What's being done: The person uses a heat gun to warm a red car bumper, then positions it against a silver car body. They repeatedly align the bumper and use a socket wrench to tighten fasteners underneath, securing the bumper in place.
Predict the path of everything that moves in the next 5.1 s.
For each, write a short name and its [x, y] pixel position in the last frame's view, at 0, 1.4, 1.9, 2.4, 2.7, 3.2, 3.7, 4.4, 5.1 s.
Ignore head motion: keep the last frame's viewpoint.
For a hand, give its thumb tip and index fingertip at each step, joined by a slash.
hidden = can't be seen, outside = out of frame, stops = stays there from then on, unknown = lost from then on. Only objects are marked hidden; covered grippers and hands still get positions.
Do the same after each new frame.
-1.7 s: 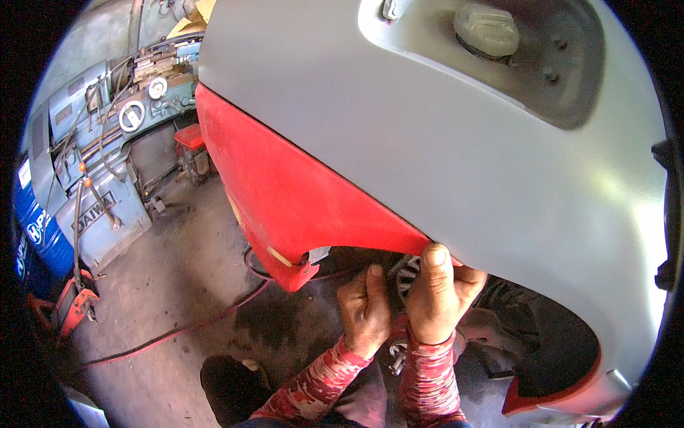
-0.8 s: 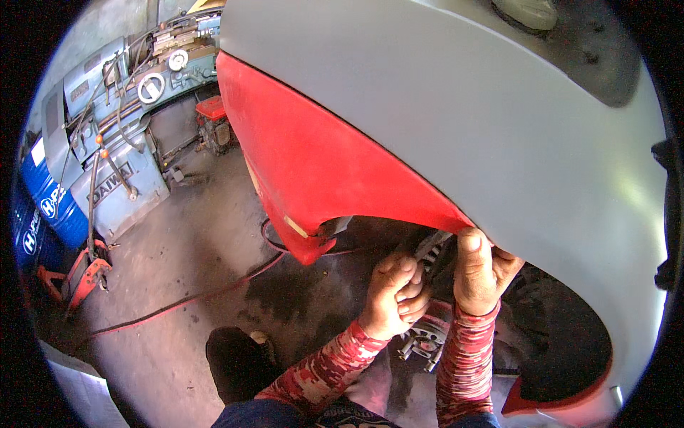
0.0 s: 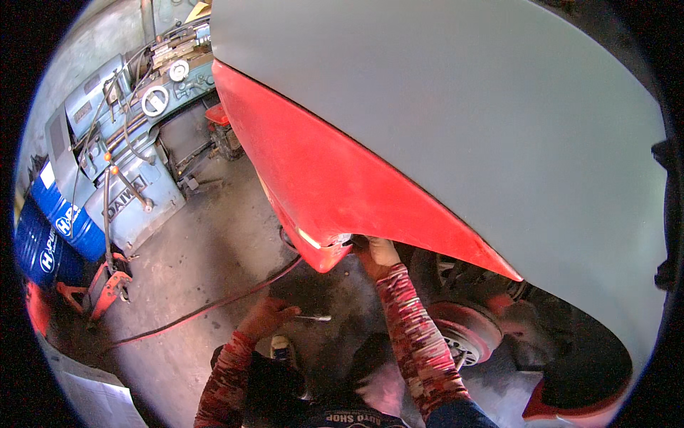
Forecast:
red car bumper: [326, 177] [324, 176] [323, 174] [324, 172] [329, 172] [333, 170] [342, 172] [344, 170] [334, 156]
metal socket wrench: [308, 317] [283, 347] [301, 336] [320, 324] [333, 315] [323, 306] [307, 312] [288, 318] hidden
left hand: [298, 311]/[287, 316] [306, 311]/[302, 305] [328, 250]/[325, 239] [332, 250]/[329, 246] [343, 271]/[342, 247] [334, 274]/[334, 261] [305, 277]/[292, 278] [314, 293]/[299, 290] [317, 291]/[298, 290]
right hand: [362, 229]/[359, 219] [358, 232]/[364, 216] [366, 227]/[368, 212] [389, 234]/[388, 217] [372, 234]/[359, 223] [351, 237]/[349, 221] [384, 232]/[370, 219] [395, 227]/[395, 210] [389, 269]/[389, 258]

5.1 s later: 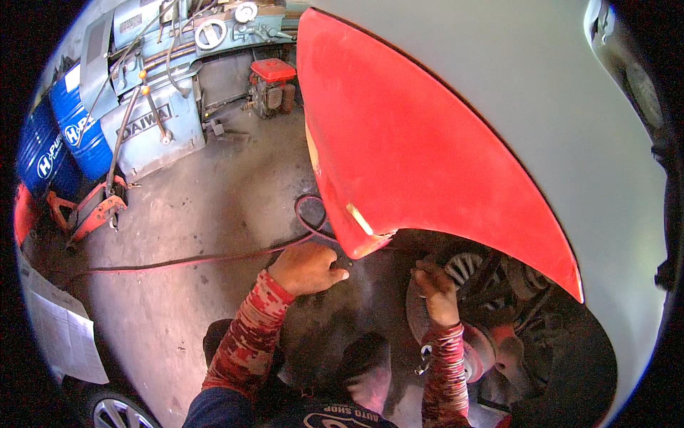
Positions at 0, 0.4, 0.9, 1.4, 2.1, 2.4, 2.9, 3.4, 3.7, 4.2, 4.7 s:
red car bumper: [406, 150] [406, 150] [400, 150] [345, 198] stops
metal socket wrench: hidden hidden hidden hidden [232, 358] [134, 293] [142, 159] [188, 48] [218, 7] outside outside
left hand: [347, 276]/[324, 269] [336, 280]/[315, 271] [288, 297]/[279, 289] [278, 322]/[269, 320] [230, 357]/[228, 348] [138, 311]/[139, 298] [70, 228]/[77, 233] [118, 105]/[120, 117] [208, 1]/[213, 10] outside outside
right hand: [419, 273]/[419, 262] [415, 297]/[417, 278] [551, 263]/[572, 250] [569, 276]/[569, 264] [449, 371]/[447, 366] [297, 269]/[312, 267] [236, 168]/[264, 169] [231, 43]/[242, 52] [237, 3]/[249, 3] outside outside

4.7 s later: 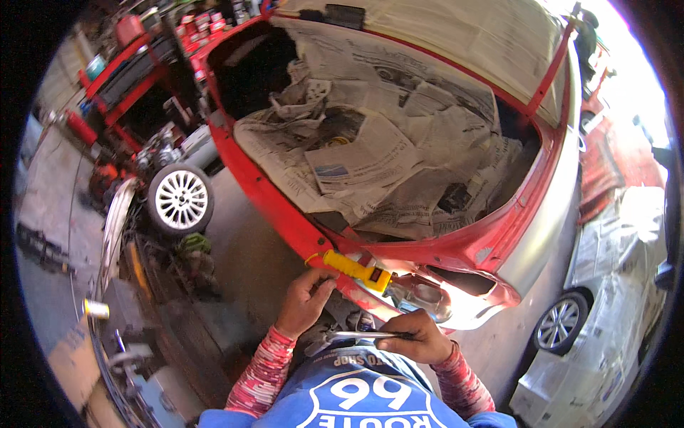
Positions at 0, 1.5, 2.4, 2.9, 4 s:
yellow-handled work light: [385, 284] [385, 284] [393, 293] [396, 302] [360, 57]
crumpled newspaper sheets: [369, 150] [368, 147] [372, 132] stops
left hand: [331, 283]/[335, 279] [369, 196]/[371, 193] [343, 286]/[371, 270] [351, 280]/[369, 270] [297, 114]/[310, 111]
right hand: [379, 346]/[383, 343] [366, 326]/[384, 328] [439, 320]/[464, 331] [469, 366]/[477, 370] [470, 272]/[483, 273]

